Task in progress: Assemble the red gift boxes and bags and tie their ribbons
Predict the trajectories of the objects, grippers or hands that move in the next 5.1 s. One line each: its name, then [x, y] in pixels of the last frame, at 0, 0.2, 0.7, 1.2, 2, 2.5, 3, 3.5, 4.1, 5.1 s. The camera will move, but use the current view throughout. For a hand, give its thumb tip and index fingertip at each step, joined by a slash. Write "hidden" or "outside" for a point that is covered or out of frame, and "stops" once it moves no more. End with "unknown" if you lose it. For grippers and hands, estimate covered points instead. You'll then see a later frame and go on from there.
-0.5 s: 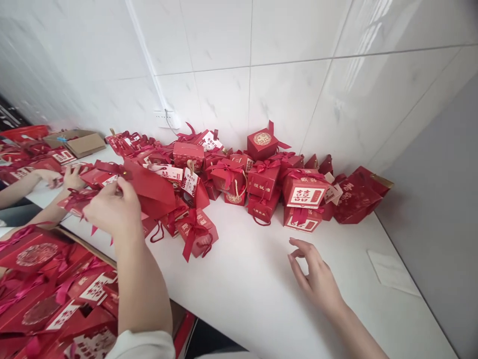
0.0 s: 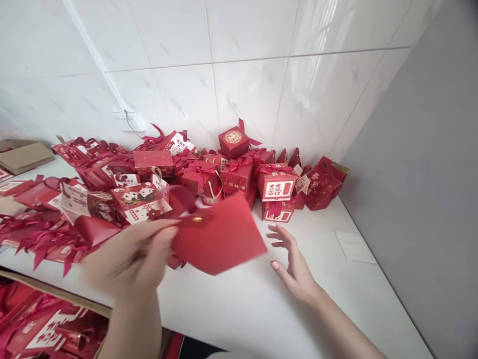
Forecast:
plain red gift bag with loop handle and window: [209, 219] [244, 223] [252, 230] [254, 234] [254, 228] [253, 224] [251, 228] [251, 239] [253, 242] [257, 249]
right hand: [272, 257]/[275, 227] [267, 254]/[268, 225] [266, 247]/[268, 227] [263, 253]/[264, 235] [271, 241]/[268, 233] [267, 264]/[261, 247] [248, 284]/[239, 271] [257, 228]/[248, 210] [260, 211]/[255, 208] [257, 218]/[258, 221]

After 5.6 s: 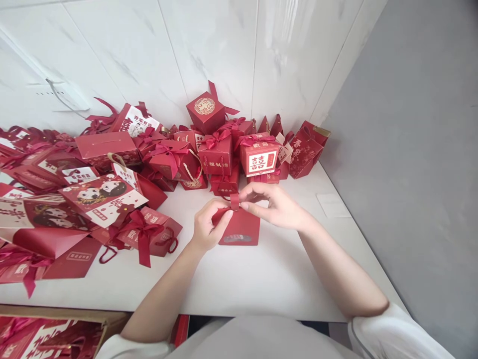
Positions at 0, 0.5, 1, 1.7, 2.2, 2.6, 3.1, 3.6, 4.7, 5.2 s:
plain red gift bag with loop handle and window: [240, 226] [236, 208] [236, 212] [242, 206] [236, 205] [237, 205] [242, 205] [237, 208] [231, 208] [233, 210]
left hand: [231, 212]/[233, 210] [218, 202]/[221, 194] [214, 207]/[227, 204] [228, 207]/[231, 195] [220, 202]/[227, 197] [222, 202]/[227, 196] [243, 223]/[228, 189] [227, 213]/[234, 199] [215, 206]/[219, 199] [215, 197]/[226, 200]
right hand: [242, 206]/[241, 206] [246, 188]/[244, 185] [255, 210]/[248, 203] [260, 203]/[253, 201] [254, 207]/[248, 200] [255, 208]/[249, 199] [254, 218]/[248, 199] [251, 224]/[245, 195] [254, 214]/[251, 209] [245, 237]/[246, 206]

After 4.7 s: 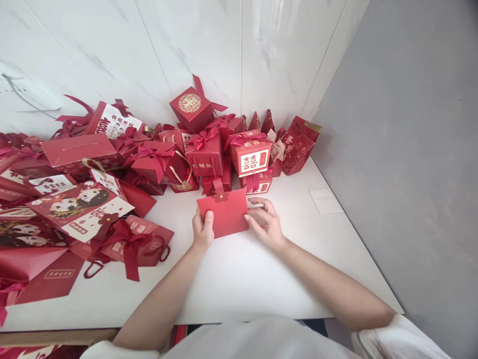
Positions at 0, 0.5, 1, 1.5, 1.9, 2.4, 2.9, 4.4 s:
plain red gift bag with loop handle and window: [224, 212] [226, 214] [227, 215] [234, 231] [229, 244] [213, 222] [239, 234] outside
left hand: [207, 211]/[211, 202] [207, 201]/[219, 203] [224, 215]/[225, 231] [217, 206]/[225, 214] [200, 203]/[201, 207] [217, 244]/[206, 188] [222, 253]/[221, 230] outside
right hand: [248, 217]/[244, 212] [239, 242]/[239, 210] [250, 218]/[245, 213] [255, 218]/[246, 206] [247, 232]/[236, 231] [247, 235]/[236, 230] [251, 229]/[243, 224] [251, 229]/[250, 225]

